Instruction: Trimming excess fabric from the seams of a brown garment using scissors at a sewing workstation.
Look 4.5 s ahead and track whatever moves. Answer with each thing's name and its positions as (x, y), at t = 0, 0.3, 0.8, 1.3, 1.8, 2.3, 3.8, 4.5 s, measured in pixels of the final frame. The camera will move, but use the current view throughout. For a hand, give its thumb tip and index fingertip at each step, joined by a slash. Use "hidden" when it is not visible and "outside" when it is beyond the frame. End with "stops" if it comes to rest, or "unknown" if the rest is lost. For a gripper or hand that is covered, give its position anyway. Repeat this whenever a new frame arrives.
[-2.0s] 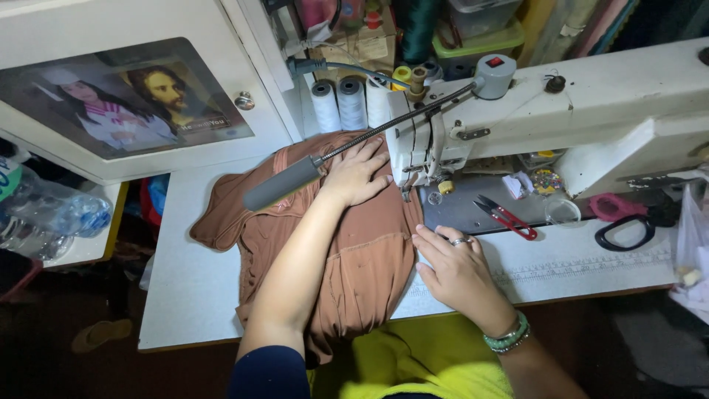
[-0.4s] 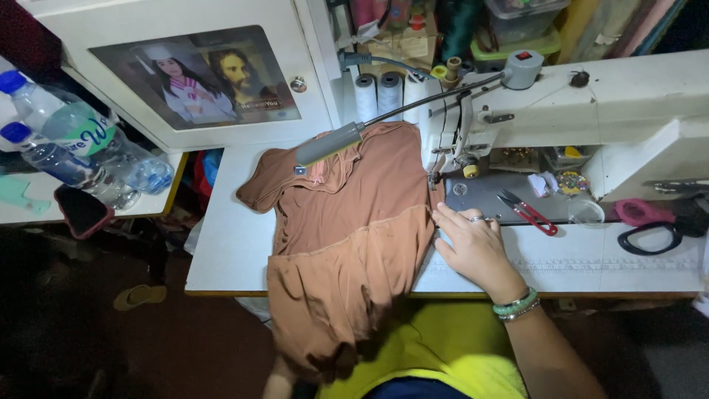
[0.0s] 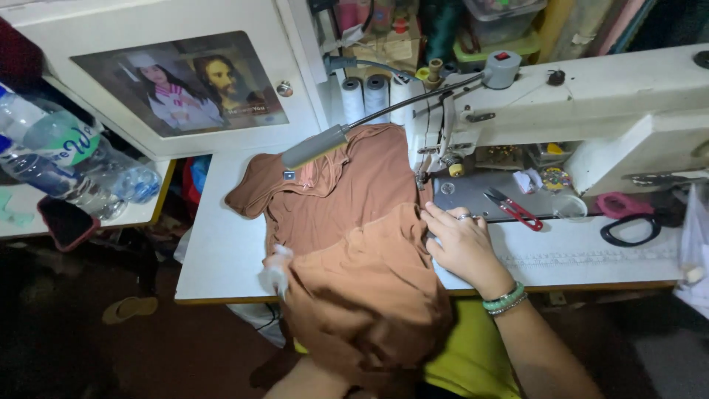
brown garment: (349, 238) (340, 227) (334, 220) (334, 219) (333, 216) (335, 215) (334, 220) (335, 222)
left hand: outside/(392, 360) (429, 249)/(431, 214) (416, 242)/(416, 219) (415, 243)/(417, 214) (417, 237)/(416, 210) (417, 222)/(415, 196) (420, 206)/(414, 183) (420, 206)/(415, 183)
right hand: (433, 242)/(422, 217) (437, 242)/(422, 222) (435, 219)/(424, 212) (441, 222)/(421, 213) (439, 214)/(423, 207) (437, 205)/(424, 195) (620, 191)/(640, 172) (625, 189)/(637, 172)

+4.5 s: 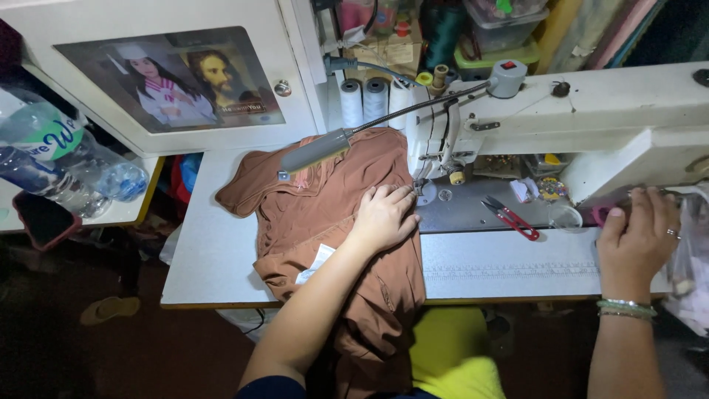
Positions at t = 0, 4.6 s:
brown garment: (332, 231) (328, 212)
left hand: (419, 217)/(414, 193) (394, 220)/(405, 208)

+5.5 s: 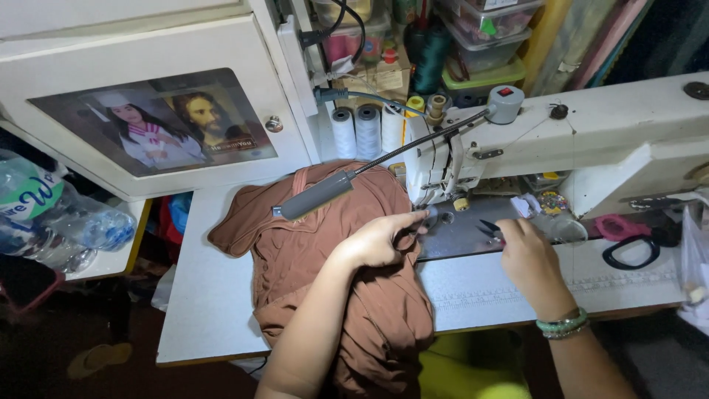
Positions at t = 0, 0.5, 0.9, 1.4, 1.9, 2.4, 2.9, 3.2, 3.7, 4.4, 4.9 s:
brown garment: (327, 253) (326, 254) (324, 254) (324, 257) (322, 257) (322, 259) (323, 260) (326, 267) (298, 311) (323, 304) (333, 304)
red thread snips: (501, 235) (436, 238) (431, 234) (498, 223) stops
left hand: (401, 258)/(427, 212) (405, 264)/(426, 209) (405, 263)/(425, 210) (404, 252)/(395, 239) (403, 242)/(389, 240) (402, 239)/(397, 229) (392, 216)/(388, 202) (392, 232)/(379, 209) (381, 297)/(375, 291) (393, 257)/(386, 251) (400, 259)/(406, 248)
right hand: (508, 238)/(498, 227) (432, 238)/(436, 237) (431, 233)/(434, 236) (442, 223)/(446, 210) (436, 223)/(439, 225) (442, 221)/(436, 224) (457, 239)/(456, 246) (480, 204)/(479, 199) (420, 319)/(403, 297) (408, 259)/(403, 254) (425, 229)/(427, 235)

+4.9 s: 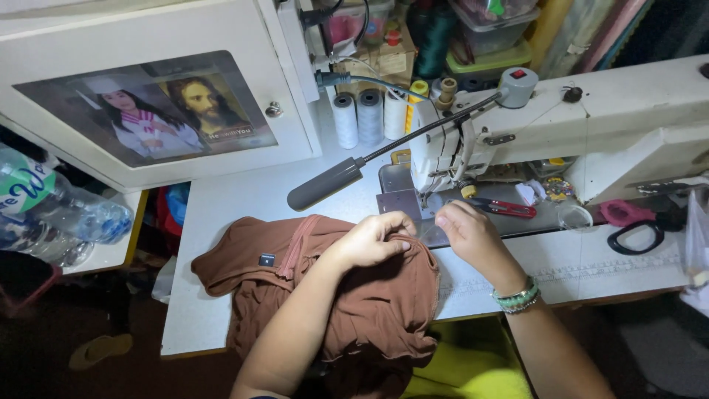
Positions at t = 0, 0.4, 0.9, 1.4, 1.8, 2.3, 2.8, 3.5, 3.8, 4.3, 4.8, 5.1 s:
red thread snips: (505, 207) (505, 207) (491, 207) (425, 242) (417, 239) (411, 238) (430, 234) (589, 249) outside outside outside outside
left hand: (408, 248)/(414, 237) (397, 250)/(425, 248) (395, 246)/(421, 226) (399, 245)/(421, 222) (399, 246)/(421, 222) (398, 247)/(420, 223) (398, 248)/(421, 219) (400, 248)/(421, 222) (393, 248)/(417, 224) (394, 247)/(415, 222) (395, 246)/(414, 222) (398, 242)/(409, 225)
right hand: (434, 217)/(436, 223) (438, 217)/(442, 220) (496, 212)/(495, 204) (430, 244)/(430, 250) (423, 240)/(425, 251) (418, 238)/(426, 253) (416, 234)/(410, 222) (552, 243)/(554, 239) outside outside outside (704, 271)/(693, 224)

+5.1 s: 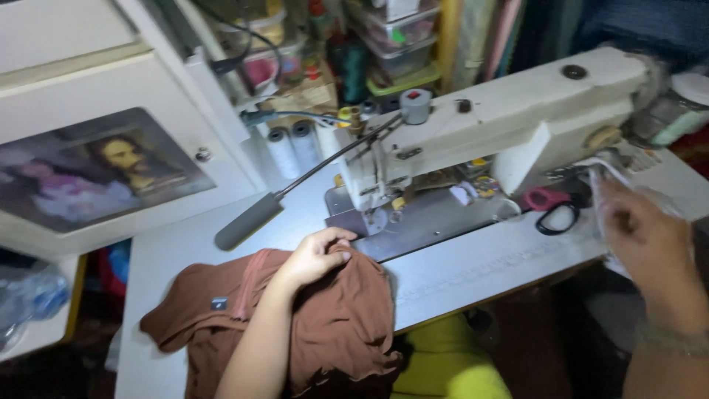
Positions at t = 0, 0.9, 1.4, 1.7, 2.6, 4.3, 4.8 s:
brown garment: (294, 321) (282, 352) outside outside (204, 335) (212, 377) (234, 330)
red thread snips: (623, 219) (460, 245) stops
left hand: (347, 254)/(355, 237) (325, 281)/(324, 278) outside outside outside/(202, 397) outside (211, 233)/(189, 243)
right hand: (602, 232)/(586, 193) outside/(389, 383) outside/(298, 396) outside (277, 334)/(264, 290) unknown

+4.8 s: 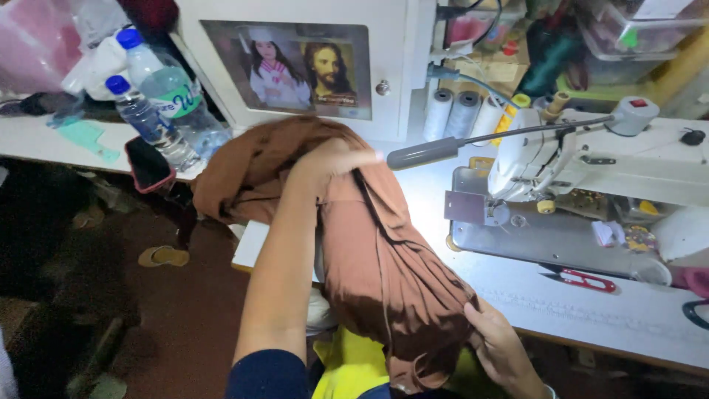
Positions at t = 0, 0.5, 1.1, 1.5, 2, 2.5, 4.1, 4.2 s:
brown garment: (354, 238) (368, 238) (386, 234) (380, 236) (374, 238) (368, 234) (363, 218) (361, 217)
large scissors with pink and black handles: (698, 297) (698, 297) (698, 297) (698, 297) (698, 297) outside outside outside
left hand: (380, 151)/(348, 153) (371, 185)/(381, 185) (397, 153)/(401, 155) (411, 154)/(411, 158) (442, 193)/(447, 186) (448, 206)/(446, 207) (478, 276)/(482, 264) (479, 277)/(485, 263)
right hand: (465, 305)/(449, 283) (492, 296)/(492, 287) (482, 305)/(478, 301) (498, 292)/(484, 276) (543, 288)/(545, 268) outside outside outside

